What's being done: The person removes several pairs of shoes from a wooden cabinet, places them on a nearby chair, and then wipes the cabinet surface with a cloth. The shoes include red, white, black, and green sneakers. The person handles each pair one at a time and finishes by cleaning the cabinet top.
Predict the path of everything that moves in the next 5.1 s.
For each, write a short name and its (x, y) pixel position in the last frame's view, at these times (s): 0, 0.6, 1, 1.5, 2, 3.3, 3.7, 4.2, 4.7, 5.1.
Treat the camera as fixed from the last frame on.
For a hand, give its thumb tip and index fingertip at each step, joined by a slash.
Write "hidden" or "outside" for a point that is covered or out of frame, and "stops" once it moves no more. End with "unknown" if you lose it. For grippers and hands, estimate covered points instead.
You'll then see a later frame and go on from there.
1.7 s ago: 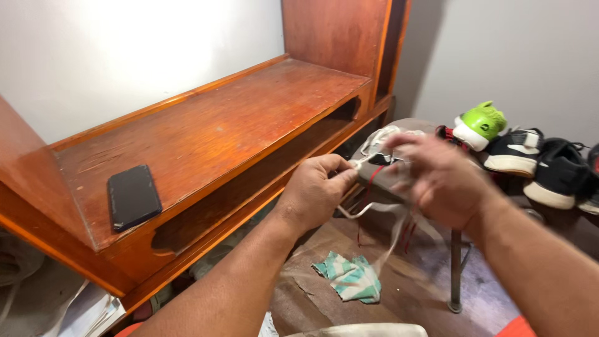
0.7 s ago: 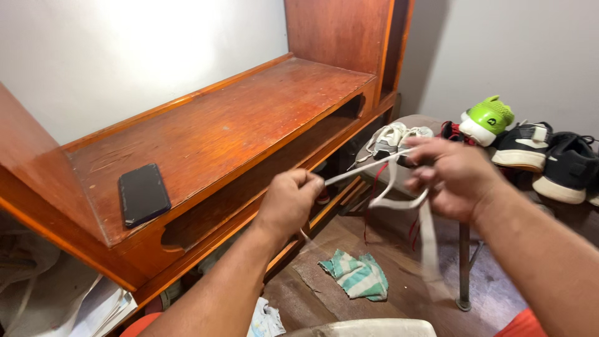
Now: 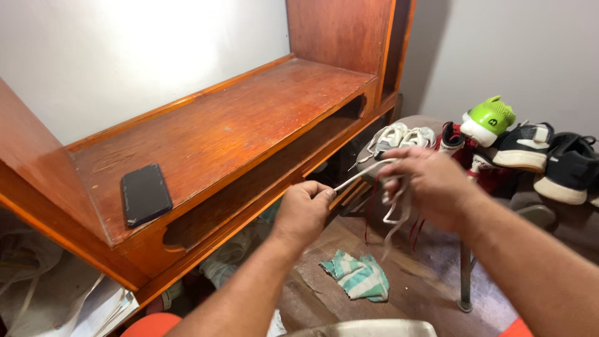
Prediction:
white shoelace: (391, 187) (370, 222) (392, 203) (517, 74) (534, 158) stops
left hand: (333, 191)/(337, 200) (356, 189)/(358, 197) (340, 199)/(345, 206) (330, 206)/(333, 215) (328, 216)/(330, 225) (312, 290)/(311, 297) (306, 285)/(306, 288) (311, 286)/(310, 292) (312, 289)/(311, 295) (313, 285)/(312, 290)
right hand: (390, 165)/(379, 159) (362, 191)/(348, 201) (391, 176)/(380, 177) (555, 77)/(557, 69) (539, 114)/(541, 114) (386, 307)/(384, 298) (360, 293)/(365, 281) (368, 282)/(376, 279) (365, 289)/(373, 285) (363, 289)/(367, 295)

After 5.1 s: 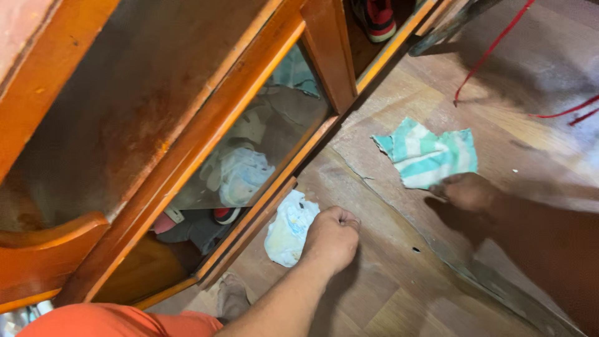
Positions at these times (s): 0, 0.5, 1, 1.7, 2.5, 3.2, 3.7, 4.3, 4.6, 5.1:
green and white striped cloth: (429, 155) (390, 222) (372, 294) hidden hidden hidden (254, 281) outside outside outside
left hand: (356, 220)/(353, 223) (398, 235)/(365, 176) (326, 232)/(371, 218) unknown
right hand: (432, 192)/(437, 195) (399, 204)/(402, 209) (452, 262)/(413, 205) unknown

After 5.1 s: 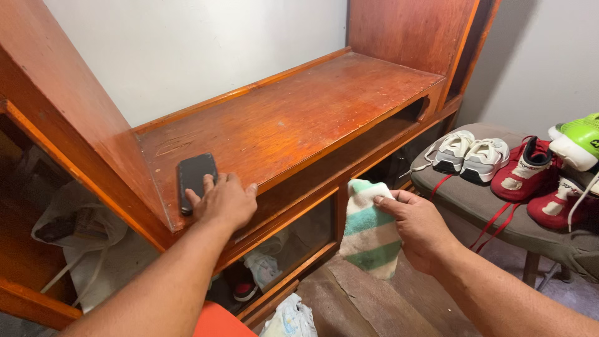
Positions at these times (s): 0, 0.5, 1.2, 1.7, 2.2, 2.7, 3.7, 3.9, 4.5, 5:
green and white striped cloth: (370, 229) (365, 219) (388, 210) (433, 239) (397, 230) (385, 213) (408, 226) (428, 241) (416, 219) (417, 220)
black smartphone: (197, 180) (177, 191) stops
left hand: (252, 184)/(236, 179) (327, 167)/(311, 169) (373, 185)/(371, 174) (406, 209)/(411, 196) (376, 150)/(385, 160) (401, 135)/(413, 145) (370, 179)/(359, 150) (404, 204)/(396, 196) (372, 164)/(365, 172) (357, 176)/(349, 183)
right hand: (379, 196)/(373, 200) (376, 197)/(366, 191) (436, 174)/(413, 174) (419, 162)/(407, 166) (452, 188)/(441, 198) (436, 199)/(388, 228) (423, 210)/(402, 197) (433, 191)/(415, 182) (486, 171)/(470, 181) (498, 178)/(483, 189)

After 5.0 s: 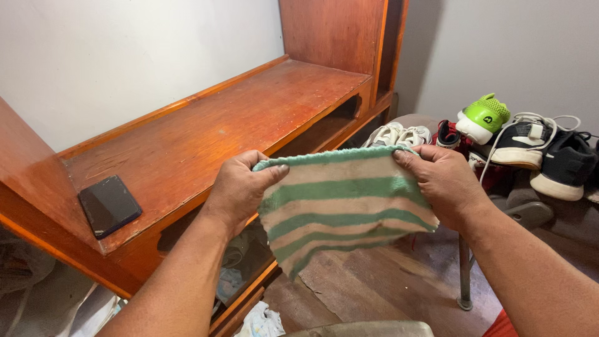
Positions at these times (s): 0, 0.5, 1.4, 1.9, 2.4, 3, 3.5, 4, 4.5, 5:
green and white striped cloth: (342, 201) (325, 201) (322, 209) (340, 204) (316, 202) (340, 194) (183, 122) (200, 148) (217, 157) (163, 150)
left hand: (283, 168)/(278, 176) (257, 167)/(263, 172) (340, 201)/(343, 192) (332, 207)/(320, 174) (294, 194)/(305, 187) (299, 153)/(334, 156) (210, 143)/(215, 126) (241, 161)/(226, 152) (254, 177)/(233, 163) (210, 155)/(189, 147)
right hand: (403, 156)/(394, 167) (390, 160)/(383, 175) (335, 171)/(325, 184) (344, 156)/(334, 167) (359, 177)/(346, 184) (342, 173)/(335, 170) (358, 191)/(362, 194) (350, 200)/(350, 209) (358, 205)/(356, 215) (349, 214)/(346, 223)

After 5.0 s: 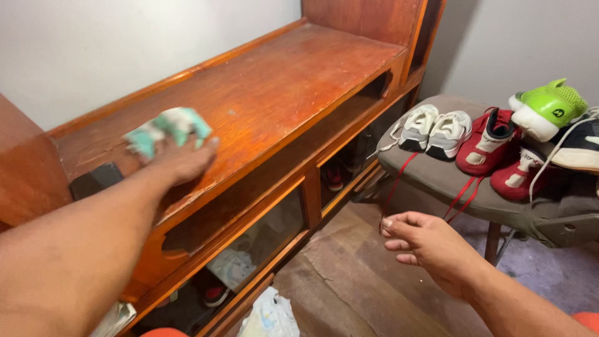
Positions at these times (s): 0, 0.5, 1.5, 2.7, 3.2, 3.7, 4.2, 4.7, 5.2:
green and white striped cloth: (168, 129) (191, 121) (317, 84) (350, 53) (189, 94) (296, 49) (207, 136) (174, 115) (132, 105)
left hand: (223, 136)/(199, 124) (230, 127)/(180, 108) (257, 184)/(220, 137) (251, 182)/(214, 140) (252, 176)/(214, 132) (259, 178)/(222, 135) (250, 157)/(213, 131) (228, 118)/(197, 108) (185, 98)/(153, 100)
right hand: (393, 222)/(386, 229) (366, 209)/(364, 212) (279, 132)/(274, 114) (310, 79)/(299, 66) (200, 111)/(194, 109) (271, 97)/(263, 87) (257, 139)/(247, 116) (272, 128)/(278, 101) (271, 136)/(278, 106)

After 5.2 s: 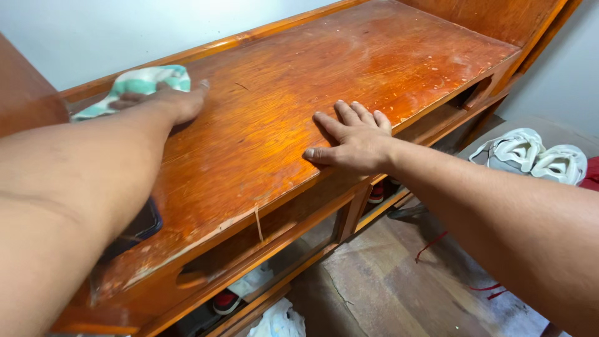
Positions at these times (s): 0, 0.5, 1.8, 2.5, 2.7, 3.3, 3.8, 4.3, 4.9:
green and white striped cloth: (139, 87) (119, 95) (285, 88) (329, 104) (452, 62) (402, 83) (438, 66) (410, 62) (376, 32)
left hand: (206, 87)/(167, 82) (171, 97)/(128, 98) (312, 116)/(299, 93) (315, 176)/(276, 107) (337, 179)/(302, 117) (334, 181)/(299, 124) (328, 179)/(295, 123) (329, 187)/(295, 131) (333, 182)/(297, 126)
right hand: (309, 157)/(321, 115) (305, 161)/(317, 120) (324, 156)/(337, 108) (321, 142)/(327, 115) (411, 79)/(408, 82) (406, 113)/(399, 112) (425, 92)/(426, 77) (411, 86)/(420, 68) (356, 51)/(370, 37)

